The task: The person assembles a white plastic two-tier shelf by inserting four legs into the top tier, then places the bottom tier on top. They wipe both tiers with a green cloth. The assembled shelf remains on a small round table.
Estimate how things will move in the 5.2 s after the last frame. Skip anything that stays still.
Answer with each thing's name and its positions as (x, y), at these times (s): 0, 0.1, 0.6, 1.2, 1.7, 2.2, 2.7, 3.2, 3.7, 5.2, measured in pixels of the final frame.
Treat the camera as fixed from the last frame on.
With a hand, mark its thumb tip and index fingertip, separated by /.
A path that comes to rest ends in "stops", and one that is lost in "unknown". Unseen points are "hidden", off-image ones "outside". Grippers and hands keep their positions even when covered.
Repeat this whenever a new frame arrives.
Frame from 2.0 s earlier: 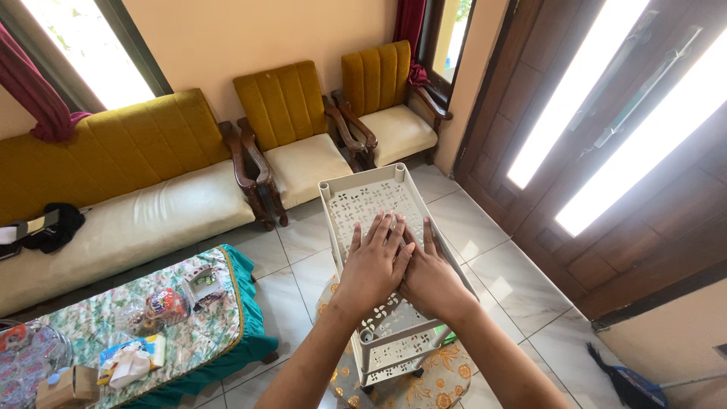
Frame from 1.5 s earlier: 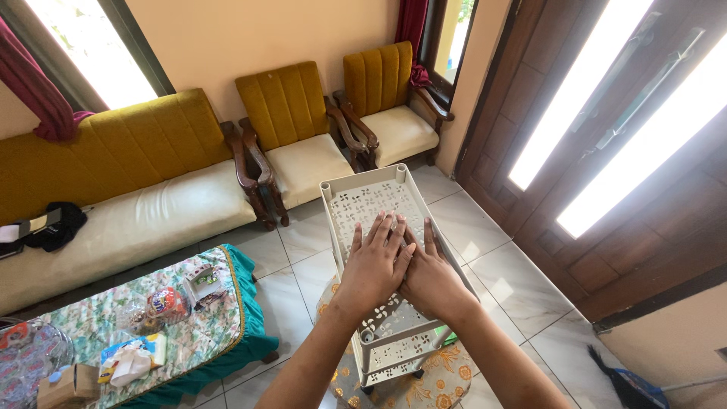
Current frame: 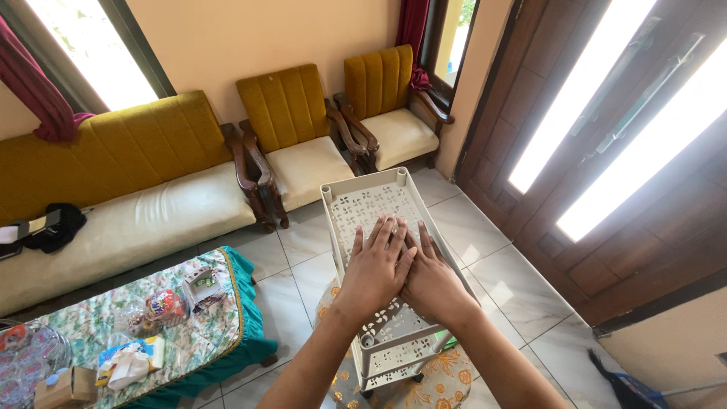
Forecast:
white perforated shelf tray: (389, 249) (389, 249) (389, 249) (393, 251) (393, 255) (389, 263) (393, 257) (395, 257) (395, 255) (369, 256)
left hand: (412, 252)/(401, 222) (413, 252)/(401, 222) (414, 253)/(404, 221) (335, 307)/(326, 280) (369, 364)/(361, 320) (365, 354)/(374, 339) (373, 357)/(381, 361) (375, 357)/(382, 348) (375, 349)/(382, 347) (463, 321)/(447, 298)
right hand: (387, 285)/(382, 242) (385, 284)/(381, 243) (391, 285)/(390, 252) (366, 329)/(359, 295) (355, 357)/(350, 328) (353, 366)/(359, 349) (354, 369)/(363, 357) (357, 363)/(365, 353) (358, 355)/(357, 333) (436, 340)/(422, 332)

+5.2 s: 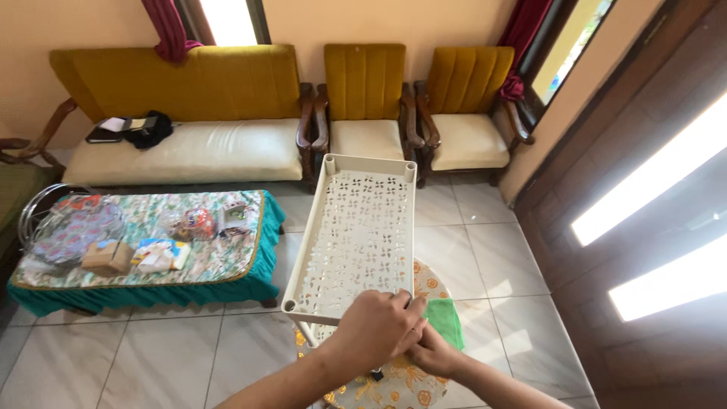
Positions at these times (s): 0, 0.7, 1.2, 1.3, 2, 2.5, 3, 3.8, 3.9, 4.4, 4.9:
white perforated shelf tray: (359, 236) (352, 242) (361, 241) (363, 241) (354, 252) (346, 256) (344, 256) (352, 256) (352, 256) (351, 253) (355, 248)
left hand: (420, 331)/(415, 304) (416, 295)/(395, 260) (437, 296)/(397, 264) (445, 290)/(397, 256) (399, 173)/(419, 164) (397, 181)/(401, 180) (397, 179)/(404, 177) (309, 151)/(326, 138) (302, 162)/(318, 147) (325, 190)/(326, 174) (325, 177)/(325, 160)
right hand: (404, 344)/(395, 330) (390, 349)/(393, 315) (403, 342)/(396, 308) (409, 324)/(402, 297) (400, 198)/(407, 178) (405, 186)/(396, 181) (407, 181)/(394, 181) (406, 204)/(405, 172) (417, 197)/(405, 169) (330, 153)/(312, 138) (326, 165)/(316, 160)

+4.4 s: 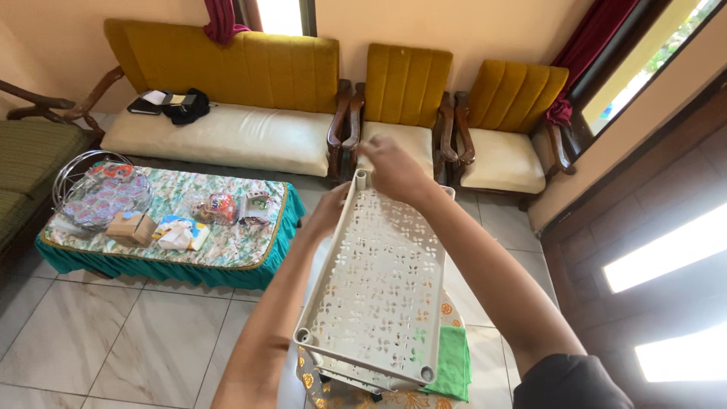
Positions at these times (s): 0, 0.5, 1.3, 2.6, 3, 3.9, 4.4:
white perforated shelf tray: (379, 273) (385, 269) (385, 272) (375, 266) (388, 256) (453, 266) (532, 283)
left hand: (362, 202)/(365, 186) (364, 189)/(366, 172) (347, 189)/(353, 182) (342, 200)/(336, 199) (350, 193)/(343, 190) (399, 192)/(384, 187) (533, 276)/(481, 237)
right hand: (375, 170)/(359, 151) (367, 178)/(357, 171) (373, 181)/(358, 158) (409, 177)/(409, 175) (418, 167)/(423, 167) (519, 223)/(520, 200) (600, 243)/(591, 222)

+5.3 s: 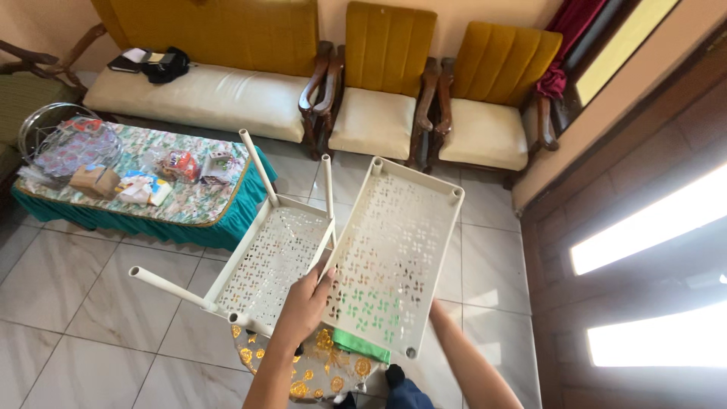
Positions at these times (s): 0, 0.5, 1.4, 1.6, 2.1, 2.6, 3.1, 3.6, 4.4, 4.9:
white perforated shelf tray: (390, 259) (388, 270) (374, 301) (369, 313) (354, 339) (352, 356) (350, 359) (352, 347) (353, 338) (351, 337)
green cloth: (361, 342) (361, 342) (361, 342) (361, 342) (361, 342) (361, 342) (396, 304) (382, 266) (376, 264) (376, 264)
left hand: (333, 272)/(334, 266) (332, 284)/(332, 275) (327, 328)/(322, 315) (324, 343)/(321, 333) (308, 357)/(305, 348) (307, 372)/(308, 365) (307, 376)/(307, 369) (313, 356)/(310, 349) (318, 339)/(316, 340) (315, 344)/(304, 351)
right hand: (405, 257)/(398, 247) (368, 304)/(360, 298) (356, 310)/(348, 302) (354, 316)/(347, 307) (343, 318)/(340, 304) (343, 323)/(341, 308) (349, 316)/(349, 300) (376, 242)/(383, 233) (365, 256)/(370, 251) (371, 292)/(373, 283)

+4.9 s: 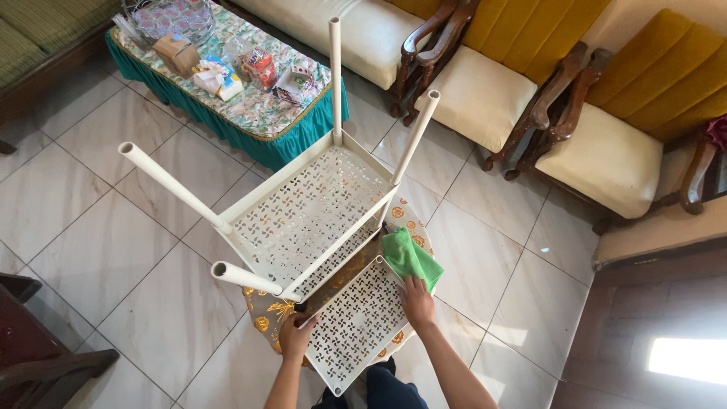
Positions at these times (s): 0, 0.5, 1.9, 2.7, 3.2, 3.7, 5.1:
white perforated shelf tray: (358, 324) (360, 321) (370, 312) stops
white plastic tube leg: (248, 279) (248, 279) (291, 254) (299, 256) (294, 258) (296, 263) (364, 300)
left hand: (319, 313)/(307, 314) (312, 336)/(303, 339) (305, 293)/(289, 278) (298, 305)/(290, 284) (298, 306)/(291, 291) (306, 313)/(285, 294) (343, 330)/(341, 319)
right hand: (398, 288)/(405, 279) (407, 285)/(407, 280) (263, 285)/(270, 260) (269, 260)/(277, 278) (258, 256)/(271, 281) (255, 262)/(266, 284) (379, 287)/(377, 290)

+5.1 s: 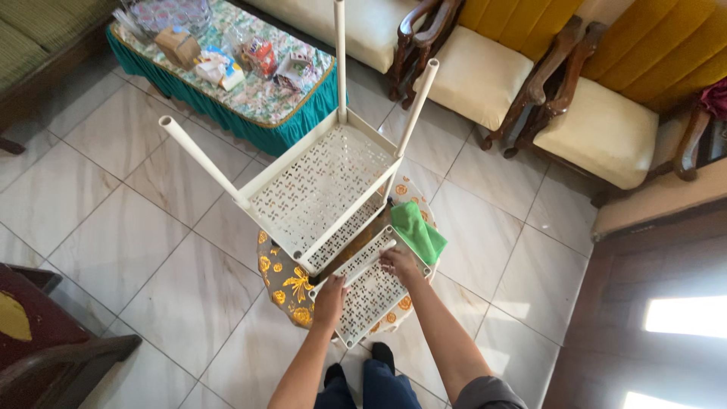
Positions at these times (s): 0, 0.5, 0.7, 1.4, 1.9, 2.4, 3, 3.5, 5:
white plastic tube leg: (417, 108) (417, 108) (417, 108) (417, 108) (410, 93) (404, 96) (397, 106) (406, 99) (364, 255)
left hand: (348, 285)/(346, 276) (345, 284)/(347, 275) (348, 283)/(346, 272) (386, 180)/(382, 171) (401, 143)/(393, 123) (396, 146)/(393, 132) (399, 132)/(399, 127) (402, 149)/(392, 138) (354, 264)/(352, 258)
right hand: (379, 246)/(377, 248) (376, 245)/(375, 248) (381, 246)/(381, 247) (434, 116)/(429, 120) (391, 82)/(395, 74) (403, 82)/(389, 97) (399, 81)/(394, 112) (416, 50)/(408, 91) (379, 249)/(371, 245)

